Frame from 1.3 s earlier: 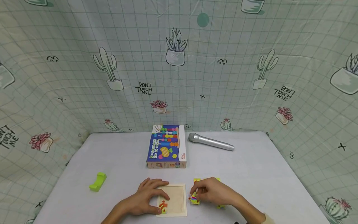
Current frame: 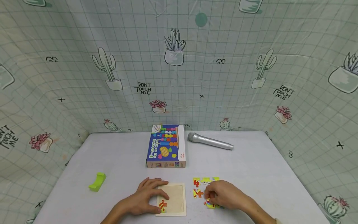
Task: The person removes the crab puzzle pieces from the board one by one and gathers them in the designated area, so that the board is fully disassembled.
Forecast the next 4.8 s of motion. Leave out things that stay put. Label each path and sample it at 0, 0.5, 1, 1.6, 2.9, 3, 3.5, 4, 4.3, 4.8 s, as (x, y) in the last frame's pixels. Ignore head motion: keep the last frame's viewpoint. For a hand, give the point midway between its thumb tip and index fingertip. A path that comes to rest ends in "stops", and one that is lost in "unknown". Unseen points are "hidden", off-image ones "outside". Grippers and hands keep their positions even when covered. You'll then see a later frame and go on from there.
yellow puzzle piece with orange crab legs: (163, 206) (163, 206) (163, 206) (163, 206) (162, 206) (162, 206) (172, 201) (196, 204) stops
right hand: (208, 199) (208, 199) (208, 199) (186, 200) (165, 202) (165, 201) (174, 195) (198, 197) (200, 197) (202, 195)

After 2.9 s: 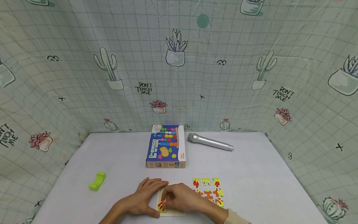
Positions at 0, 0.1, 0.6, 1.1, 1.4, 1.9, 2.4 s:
yellow puzzle piece with orange crab legs: (162, 207) (162, 206) (172, 201) (196, 204) stops
right hand: (165, 202) (164, 202) (174, 196) (198, 198) (199, 198) (202, 196) (211, 204)

